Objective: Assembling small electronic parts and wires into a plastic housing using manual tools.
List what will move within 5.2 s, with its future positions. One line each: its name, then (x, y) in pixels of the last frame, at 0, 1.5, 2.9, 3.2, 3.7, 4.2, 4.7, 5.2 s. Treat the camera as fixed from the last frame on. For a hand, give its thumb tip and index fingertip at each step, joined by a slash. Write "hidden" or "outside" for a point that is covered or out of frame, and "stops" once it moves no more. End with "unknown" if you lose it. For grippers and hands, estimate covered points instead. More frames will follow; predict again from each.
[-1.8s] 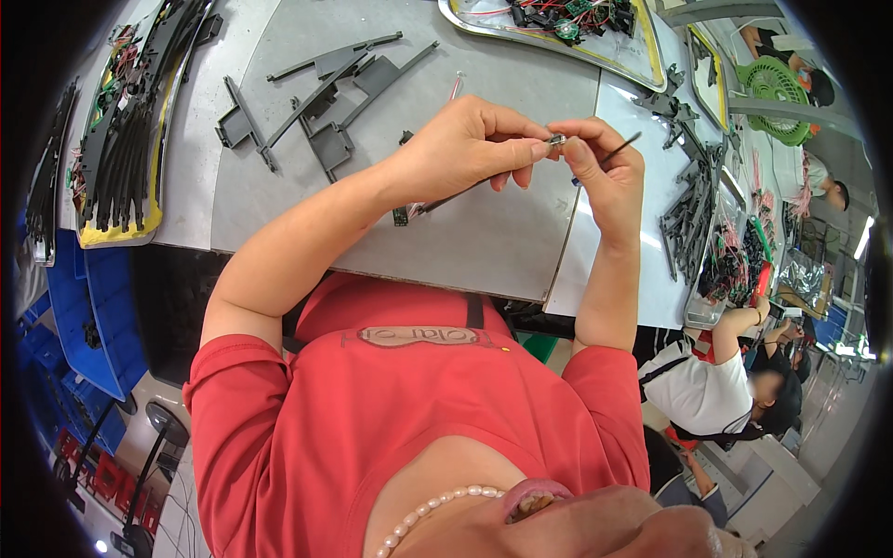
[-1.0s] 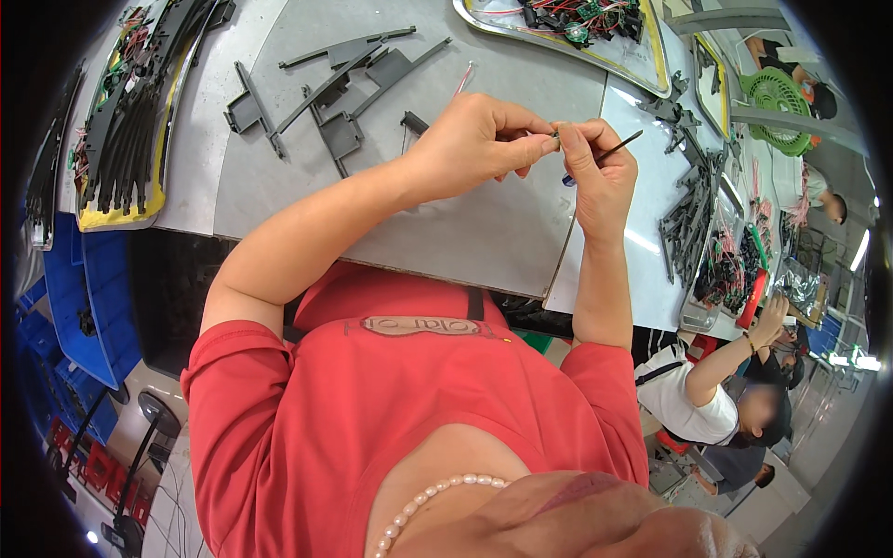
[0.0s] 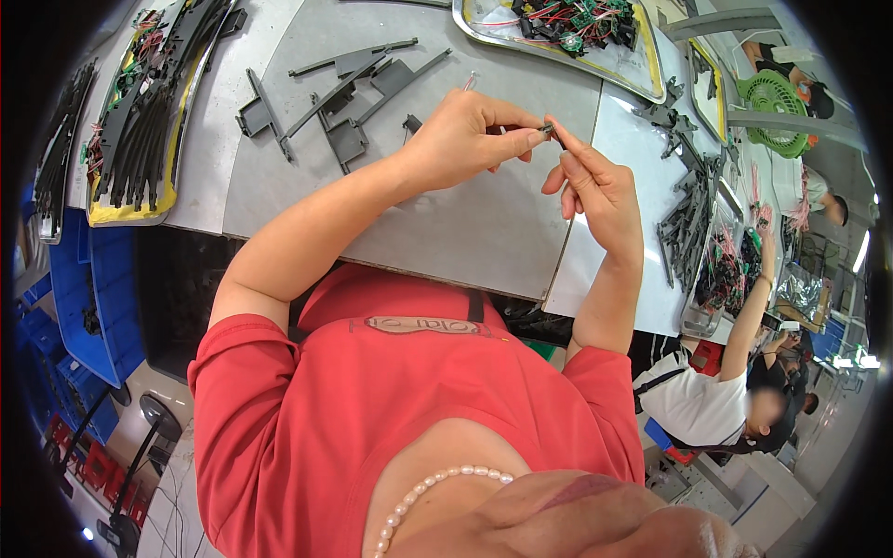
blue-handled screwdriver: (569, 158) (581, 160) (551, 179) (547, 182) (558, 183) (509, 202) (499, 75) (672, 153)
long black plastic housing with box compartment: (493, 162) (516, 127) (500, 96) (506, 101) (510, 107) (485, 150) (480, 179) (286, 81)
red and white wire harness with green circuit boards: (469, 84) (446, 100) (438, 76) (440, 78) (442, 74) (511, 100) (485, 117) (470, 93)
left hand: (540, 138)/(543, 135) (536, 145)/(531, 134) (518, 109)/(527, 99) (522, 114)/(529, 107) (526, 124)/(536, 110) (538, 138)/(522, 155) (494, 193)/(485, 180) (280, 63)/(308, 42)
right hand: (564, 156)/(549, 123) (557, 132)/(547, 132) (552, 140)/(528, 112) (544, 142)/(522, 118) (557, 142)/(529, 119) (516, 207)/(485, 176) (474, 88)/(487, 74) (700, 102)/(691, 90)

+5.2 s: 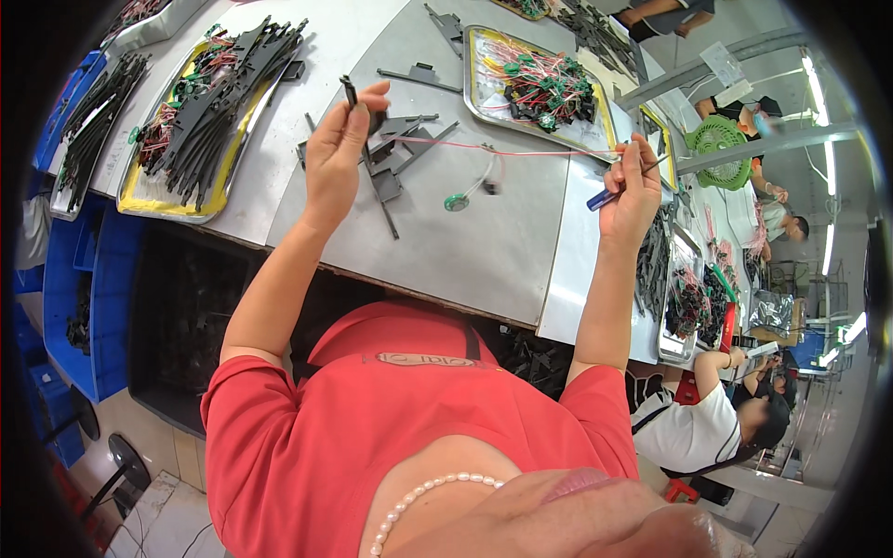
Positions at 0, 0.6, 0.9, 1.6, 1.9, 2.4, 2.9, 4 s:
blue-handled screwdriver: (622, 187) (599, 193) (580, 202) (565, 211) (573, 214) (572, 213) hidden hidden
long black plastic housing with box compartment: (366, 123) (521, 196) (512, 209) (497, 227) (493, 222) stops
red and white wire harness with green circuit boards: (488, 151) (484, 217) (478, 239) (466, 251) (461, 244) (454, 244) stops
left hand: (367, 108)/(384, 99) (545, 179)/(559, 180) (540, 188)/(549, 202) (531, 209)/(535, 213) (530, 203)/(531, 213) stops
right hand: (637, 146)/(631, 140) (572, 175)/(576, 176) (549, 186)/(557, 177) (535, 201)/(540, 187) (542, 201)/(544, 181) (546, 199)/(542, 190) (543, 198)/(539, 185) (538, 203)/(534, 194)

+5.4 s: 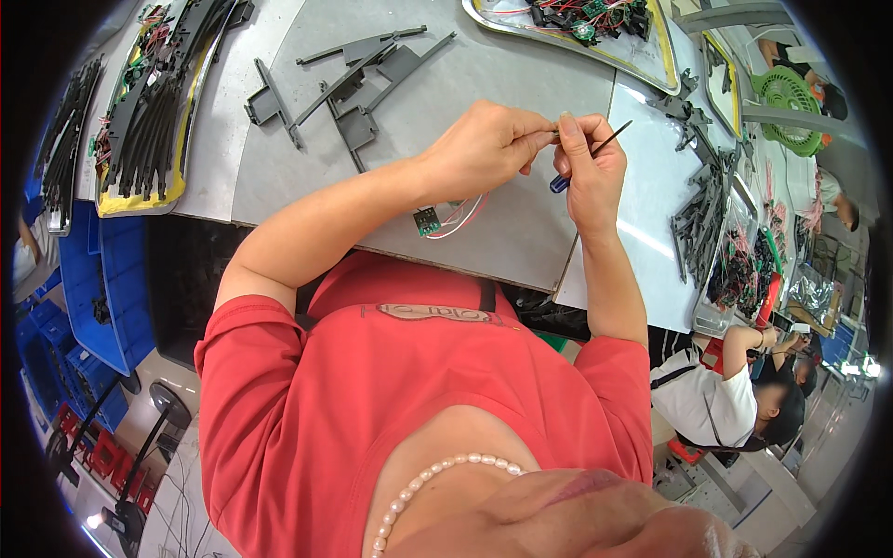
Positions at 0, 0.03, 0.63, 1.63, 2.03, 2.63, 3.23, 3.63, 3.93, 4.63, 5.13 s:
blue-handled screwdriver: (587, 159) (587, 158) (571, 133) hidden hidden (574, 124) (572, 127) (574, 130) (593, 136) (607, 146) (586, 151)
long black plastic housing with box compartment: (500, 167) (500, 167) (502, 151) (501, 148) (499, 150) (502, 113) (503, 115) (505, 120) (513, 156) (527, 167) (532, 151)
red and white wire harness with green circuit boards: (440, 220) (440, 220) (443, 212) (445, 212) (446, 214) (456, 210) (455, 212) (454, 214) (453, 221) (446, 217) (460, 212)
left hand: (550, 138)/(554, 142) (550, 137)/(554, 140) (544, 113)/(548, 119) (541, 108)/(549, 109) (535, 105)/(542, 105) (542, 103)/(553, 94) (543, 109)/(551, 101) (548, 111)/(561, 102) (553, 130)/(561, 127) (561, 149)/(571, 164) (540, 154)/(557, 150)
right hand: (567, 121)/(563, 134) (568, 120)/(564, 134) (567, 135)/(559, 98) (568, 129)/(557, 91) (562, 122)/(549, 83) (567, 122)/(565, 87) (567, 128)/(563, 90) (565, 127)/(565, 92) (561, 123)/(556, 108) (599, 115)/(582, 111) (558, 133)/(552, 111)

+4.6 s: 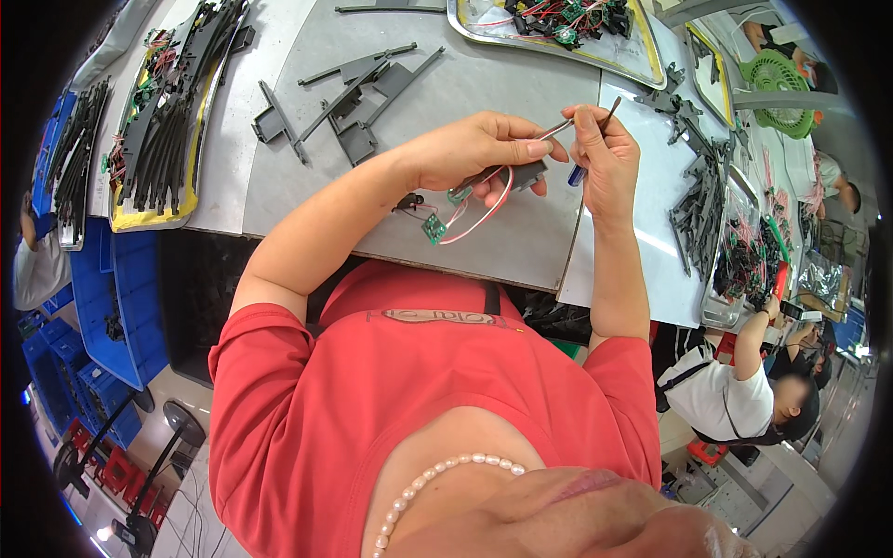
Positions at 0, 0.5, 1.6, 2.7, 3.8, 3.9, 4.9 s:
blue-handled screwdriver: (594, 142) (575, 149) (564, 142) (570, 146) (599, 135) (600, 136) (596, 154)
long black plastic housing with box compartment: (519, 169) (523, 154) (518, 148) (528, 131) (540, 93) (539, 90) (552, 85)
red and white wire harness with green circuit boards: (445, 222) (459, 217) (470, 219) (470, 198) (477, 171) (477, 168) (481, 147)
left hand: (548, 148)/(561, 163) (531, 156)/(547, 151) (528, 151)/(541, 146) (529, 127)/(537, 115) (521, 83)/(504, 29) (517, 68)/(488, 23) (536, 116)/(531, 112)
right hand: (583, 113)/(567, 112) (546, 134)/(539, 115) (532, 133)/(528, 116) (543, 126)/(538, 105) (568, 113)/(569, 100) (572, 113)/(574, 102) (589, 112)/(565, 111)

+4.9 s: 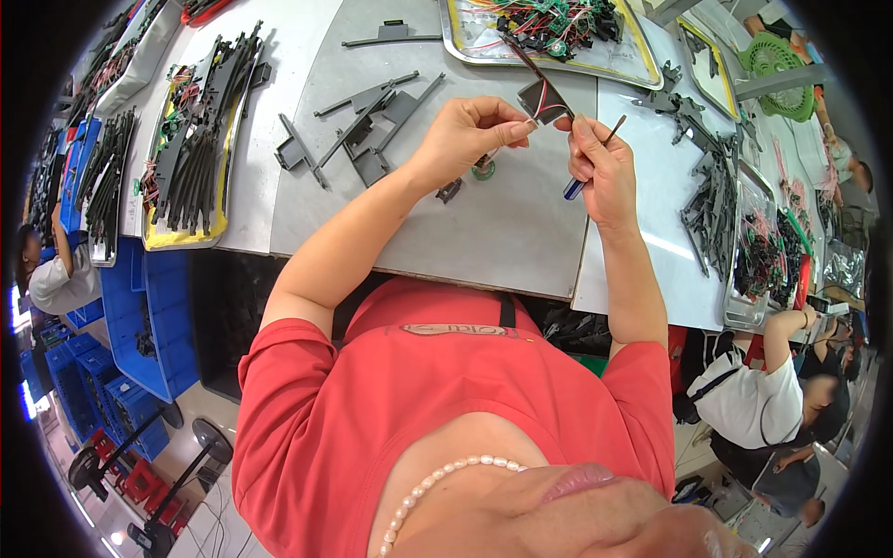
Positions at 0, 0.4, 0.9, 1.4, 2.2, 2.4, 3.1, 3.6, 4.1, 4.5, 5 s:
blue-handled screwdriver: (593, 159) (584, 162) (553, 159) (538, 170) (548, 158) (553, 164) (594, 154) (627, 148) (609, 159) (613, 162) (617, 163)
long black plastic housing with box compartment: (544, 98) (508, 119) (492, 99) (488, 106) (503, 117) (498, 109) (491, 105) (502, 109) (506, 124) (507, 130) (507, 131)
red and white wire harness with green circuit boards: (484, 163) (467, 196) (494, 191) (493, 190) (508, 193) (510, 190) (510, 167) (500, 174) (500, 177) (485, 204) (489, 197)
long black plastic cover plate: hidden hidden hidden hidden hidden hidden hidden (555, 107) (512, 114) (516, 120) (516, 121)
left hand: (531, 129)/(528, 126) (531, 139)/(535, 128) (517, 107)/(524, 103) (507, 105)/(526, 100) (504, 107)/(530, 114) (494, 99)/(522, 108) (495, 96)/(514, 106) (533, 129)/(530, 119) (540, 142)/(533, 115) (539, 142)/(541, 121) (541, 142)/(541, 122)
right hand: (581, 119)/(560, 121) (553, 134)/(542, 140) (517, 143)/(515, 136) (507, 157)/(511, 151) (513, 149)/(512, 138) (516, 150)/(515, 138) (644, 101)/(643, 94) (615, 103)/(616, 96) (588, 129)/(595, 123) (583, 135)/(601, 129) (587, 137)/(606, 133)

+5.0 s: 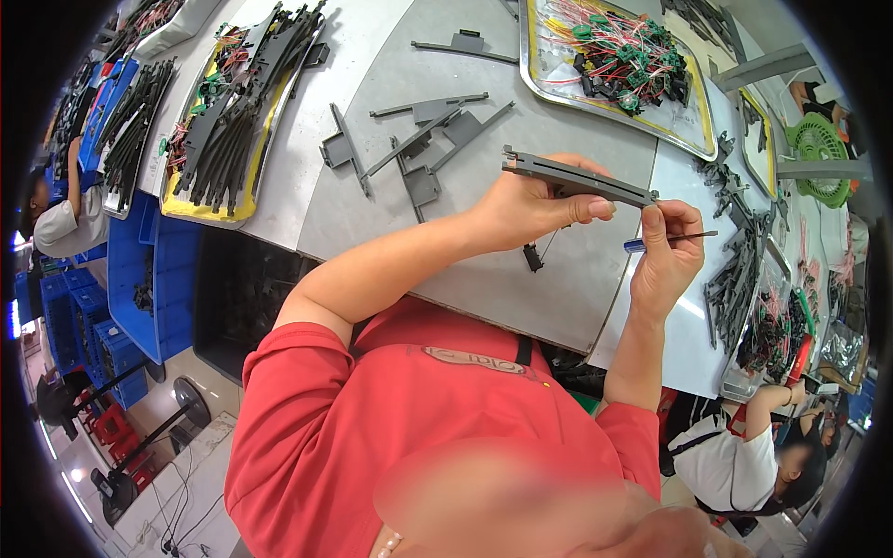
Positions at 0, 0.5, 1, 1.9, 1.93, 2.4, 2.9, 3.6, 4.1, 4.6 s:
blue-handled screwdriver: (667, 240) (671, 243) (663, 239) (616, 211) (615, 212) (645, 211) (623, 222) (588, 206) (611, 232) (613, 207)
long black plastic housing with box compartment: (572, 186) (572, 189) (568, 192) (575, 193) (573, 194) (611, 210) (605, 213) (560, 175) (552, 166) (571, 131)
red and white wire harness with green circuit boards: (540, 248) (554, 236) (557, 233) (526, 257) (526, 256) (538, 239) (535, 236) (495, 209) (486, 211) hidden
long black plastic cover plate: (582, 176) (578, 178) (574, 180) (583, 181) (582, 182) (622, 214) (615, 217) (567, 171) (560, 166) (577, 128)
left hand: (605, 207)/(606, 182) (598, 211)/(605, 182) (597, 211)/(605, 191) (588, 220)/(586, 214) (589, 221)/(587, 214) (600, 206)/(597, 222) (597, 212)/(583, 232) (578, 134)/(594, 117) (553, 100)/(566, 105) (589, 152)/(561, 122)
right hand: (646, 209)/(663, 207) (641, 211)/(661, 189) (634, 214)/(640, 197) (573, 187)/(589, 171) (574, 189)/(589, 173) (642, 167)/(617, 167) (623, 185)/(598, 191) (570, 198)/(573, 181) (597, 189)/(570, 183) (588, 193)/(590, 163)

